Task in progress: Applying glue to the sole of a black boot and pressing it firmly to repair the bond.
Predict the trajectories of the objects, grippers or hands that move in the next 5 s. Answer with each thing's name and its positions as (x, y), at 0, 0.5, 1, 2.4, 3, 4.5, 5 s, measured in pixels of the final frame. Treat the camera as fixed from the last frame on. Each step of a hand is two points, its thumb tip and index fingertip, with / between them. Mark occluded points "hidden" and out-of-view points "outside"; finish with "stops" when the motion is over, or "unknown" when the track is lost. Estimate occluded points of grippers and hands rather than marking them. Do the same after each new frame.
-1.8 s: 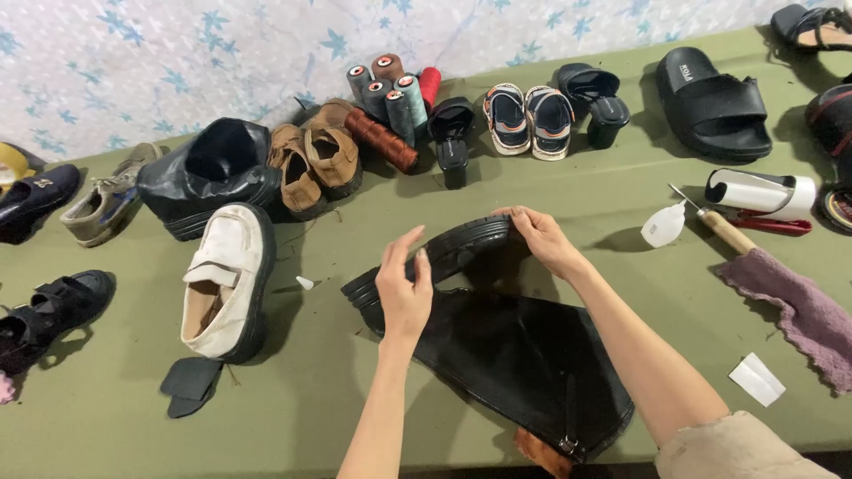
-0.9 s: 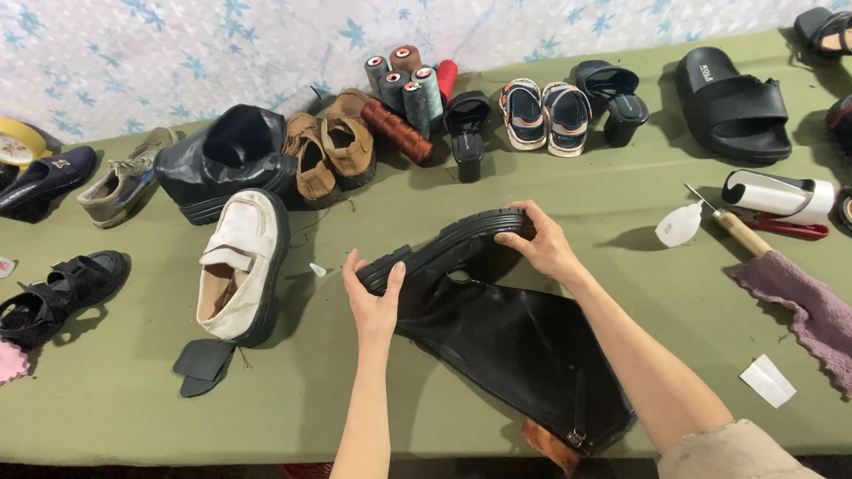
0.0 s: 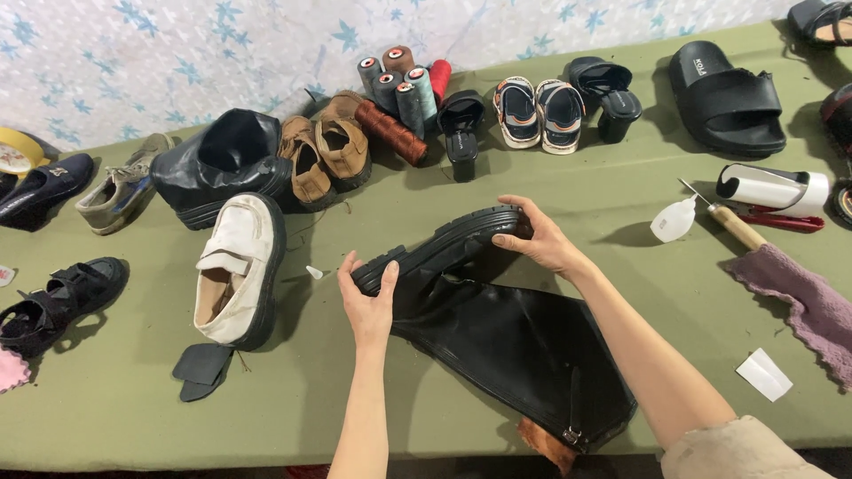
right hand: (495, 240)/(504, 198) (493, 234)/(500, 206) (497, 232)/(503, 206) (462, 243)/(499, 184) (496, 226)/(499, 190) (503, 229)/(500, 208) (502, 229)/(501, 206)

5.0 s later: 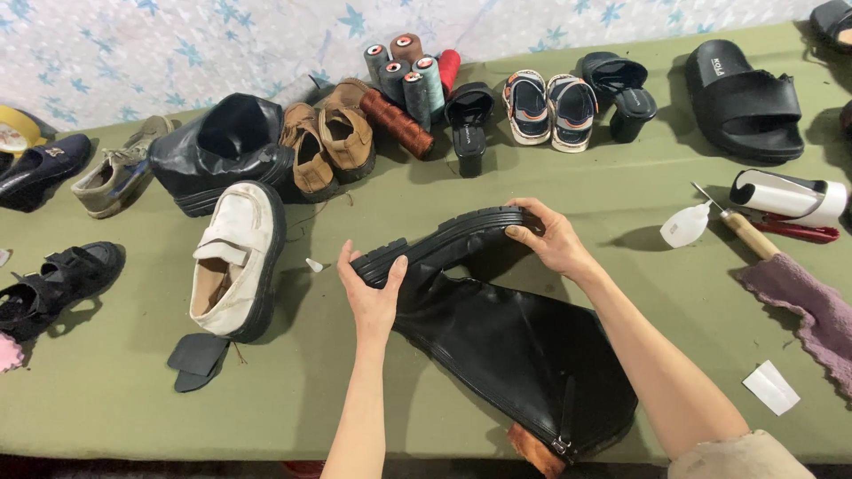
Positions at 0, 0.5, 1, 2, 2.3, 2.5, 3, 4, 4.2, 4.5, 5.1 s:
left hand: (405, 257)/(348, 243) (402, 254)/(343, 243) (399, 251)/(340, 239) (493, 235)/(478, 203) stops

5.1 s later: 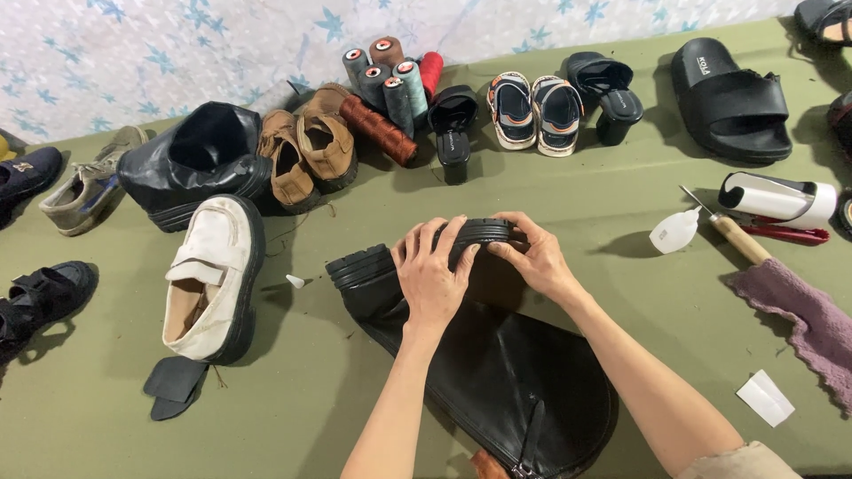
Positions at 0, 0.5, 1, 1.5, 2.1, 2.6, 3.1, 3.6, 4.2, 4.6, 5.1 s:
left hand: (475, 244)/(463, 220) (477, 245)/(461, 219) (449, 263)/(416, 239) (447, 263)/(418, 242) (448, 262)/(418, 243) (451, 262)/(416, 240) (457, 264)/(423, 235) stops
right hand: (490, 244)/(494, 220) (490, 244)/(492, 219) (479, 258)/(490, 219) (478, 260)/(490, 221) (479, 255)/(490, 224) (482, 257)/(493, 216) (482, 249)/(491, 222) (483, 247)/(492, 223) (483, 249)/(492, 221) (621, 252)/(624, 246) (671, 238)/(699, 232)

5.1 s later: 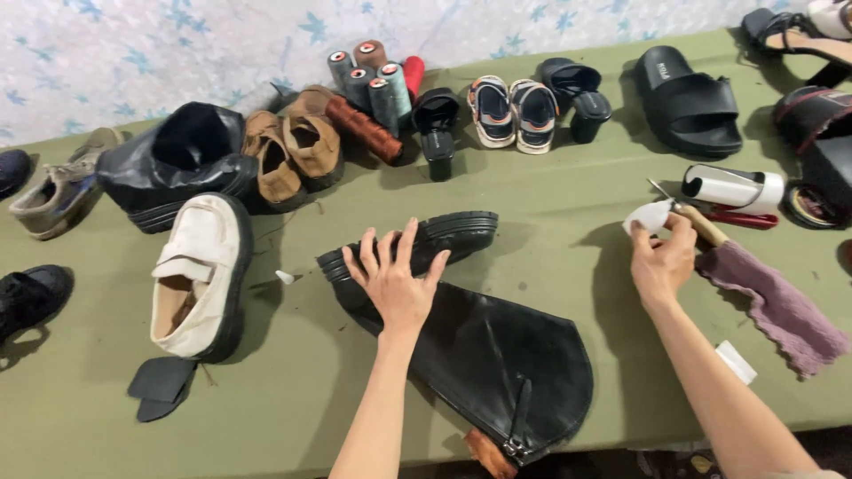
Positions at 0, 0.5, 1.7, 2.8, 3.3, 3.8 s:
small white glue bottle: (648, 218) (492, 258) (468, 267) (510, 262) (517, 262) (503, 268)
right hand: (639, 226)/(663, 219) (492, 274)/(494, 247) (467, 251)/(469, 271) (518, 250)/(503, 269) (524, 252)/(512, 269) (504, 260)/(498, 272)

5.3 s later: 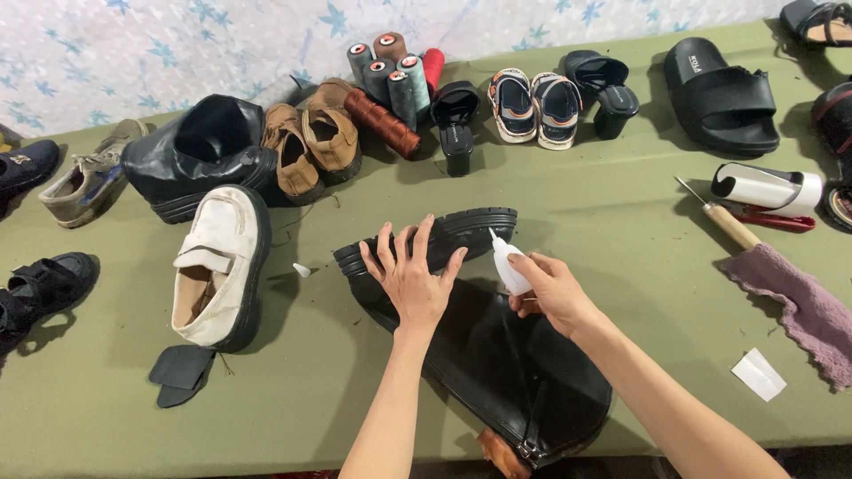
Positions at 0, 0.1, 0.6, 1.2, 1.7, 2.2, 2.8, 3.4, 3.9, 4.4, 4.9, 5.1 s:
small white glue bottle: (511, 266) (512, 266) (506, 268) (499, 266) (501, 265) (510, 268) (490, 266) (521, 265) (536, 263) (523, 266) (491, 268) (473, 275)
right hand: (507, 255)/(508, 272) (508, 252)/(516, 265) (503, 256)/(503, 267) (497, 253)/(501, 266) (494, 257)/(502, 274) (504, 257)/(508, 274) (488, 252)/(490, 270) (520, 249)/(516, 274) (536, 248)/(533, 272) (522, 250)/(517, 276) (489, 254)/(485, 271) (470, 260)/(471, 269)

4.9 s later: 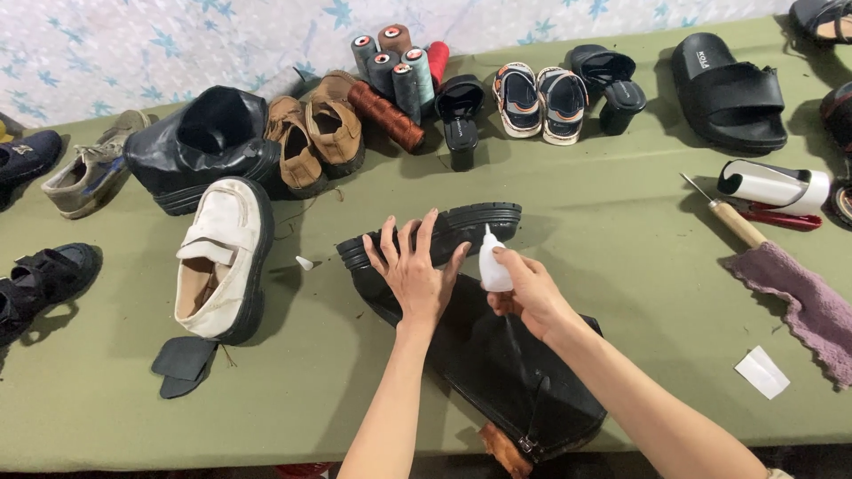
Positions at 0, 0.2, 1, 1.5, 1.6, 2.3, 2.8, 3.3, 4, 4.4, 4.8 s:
small white glue bottle: (494, 263) (476, 270) (480, 268) (495, 263) (498, 262) (524, 261) (532, 260) (535, 260) (524, 260) (523, 259) (516, 261)
right hand: (493, 249)/(488, 266) (474, 255)/(474, 264) (478, 252)/(479, 261) (498, 248)/(491, 269) (502, 248)/(494, 269) (530, 249)/(520, 261) (538, 249)/(530, 257) (540, 249)/(533, 255) (530, 249)/(522, 255) (529, 247)/(519, 260) (522, 249)/(512, 257)

